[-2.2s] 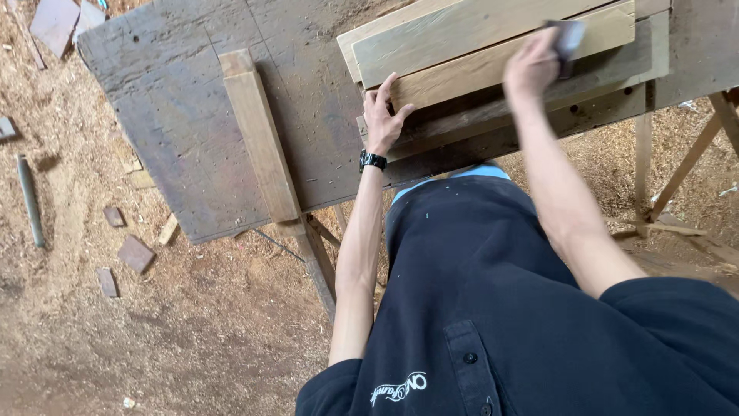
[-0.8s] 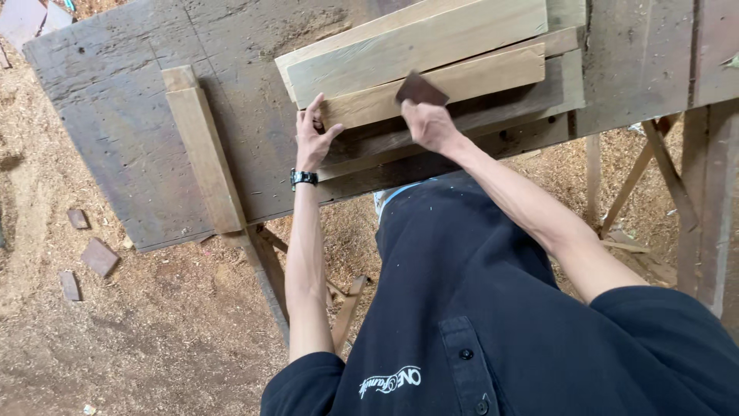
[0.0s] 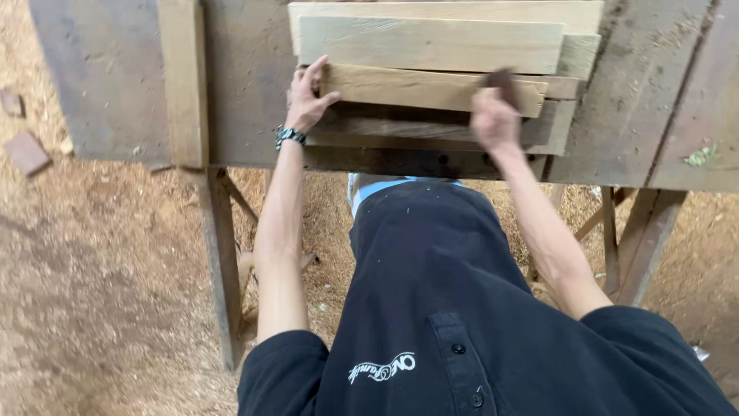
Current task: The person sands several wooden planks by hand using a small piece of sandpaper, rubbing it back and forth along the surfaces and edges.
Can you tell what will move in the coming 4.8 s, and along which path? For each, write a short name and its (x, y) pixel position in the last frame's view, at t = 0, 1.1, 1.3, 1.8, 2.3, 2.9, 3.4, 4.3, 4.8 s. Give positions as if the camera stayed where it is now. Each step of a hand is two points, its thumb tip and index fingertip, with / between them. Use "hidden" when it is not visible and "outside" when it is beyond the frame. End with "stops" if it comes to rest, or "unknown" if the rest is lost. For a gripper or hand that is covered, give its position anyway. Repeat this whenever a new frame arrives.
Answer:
small brown sandpaper piece: (500, 89) (362, 87) (431, 89) (352, 86) (369, 76) (334, 65) (331, 50) (324, 67) (326, 74)
narrow tan wooden plank: (430, 90) (419, 86) (409, 85) (408, 83) (410, 83) (420, 65) (426, 69) (440, 68) (440, 73)
left hand: (338, 100)/(322, 58) (327, 96)/(313, 57) (325, 96)/(307, 57) (325, 96)/(306, 58) (327, 92)/(306, 55) (347, 108)/(332, 69) (330, 79)/(326, 57) (337, 68)/(324, 44) (343, 74)/(329, 52)
right hand: (483, 100)/(478, 110) (343, 97)/(346, 94) (412, 92)/(410, 90) (339, 102)/(341, 100) (349, 82)/(353, 83) (353, 98)/(334, 77) (367, 86)/(365, 40) (382, 95)/(382, 46) (382, 95)/(384, 47)

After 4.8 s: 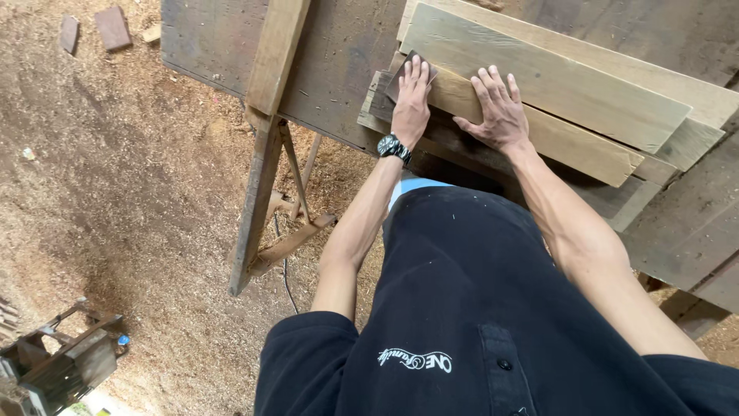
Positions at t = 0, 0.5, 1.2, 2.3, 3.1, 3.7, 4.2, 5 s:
small brown sandpaper piece: (410, 77) (407, 64) (407, 74) (407, 79) (412, 62) (413, 68) (408, 71) (410, 64)
narrow tan wooden plank: (523, 125) (517, 122) (512, 117) (514, 121) (512, 121) (517, 121) (514, 118) (504, 123)
left hand: (426, 83)/(422, 57) (426, 63)/(422, 38) (422, 85)/(417, 60) (419, 89)/(418, 65) (423, 78)/(425, 48) (420, 84)/(423, 54) (421, 84)/(420, 59) (421, 74)/(420, 48)

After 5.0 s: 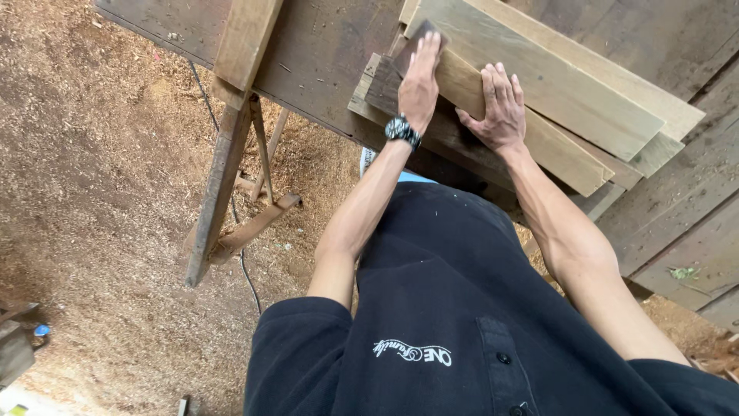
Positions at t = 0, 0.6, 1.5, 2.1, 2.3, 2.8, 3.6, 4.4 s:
small brown sandpaper piece: (419, 49) (420, 61) (428, 42) (431, 49) (428, 51) (431, 43) (408, 44) (407, 64)
narrow tan wooden plank: (510, 121) (506, 119) (503, 123) (502, 133) (502, 133) (510, 136) (505, 132) (504, 131)
left hand: (429, 61)/(433, 32) (421, 84)/(436, 53) (422, 62)/(444, 39) (425, 65)/(452, 48) (417, 72)/(447, 54) (436, 59)/(451, 38) (418, 57)/(425, 32) (405, 80)/(420, 53)
right hand: (459, 109)/(486, 70) (458, 112)/(484, 72) (458, 113)/(482, 75) (454, 120)/(479, 83) (453, 122)/(478, 84) (455, 121)/(481, 84) (446, 118)/(474, 80) (442, 114)/(470, 75)

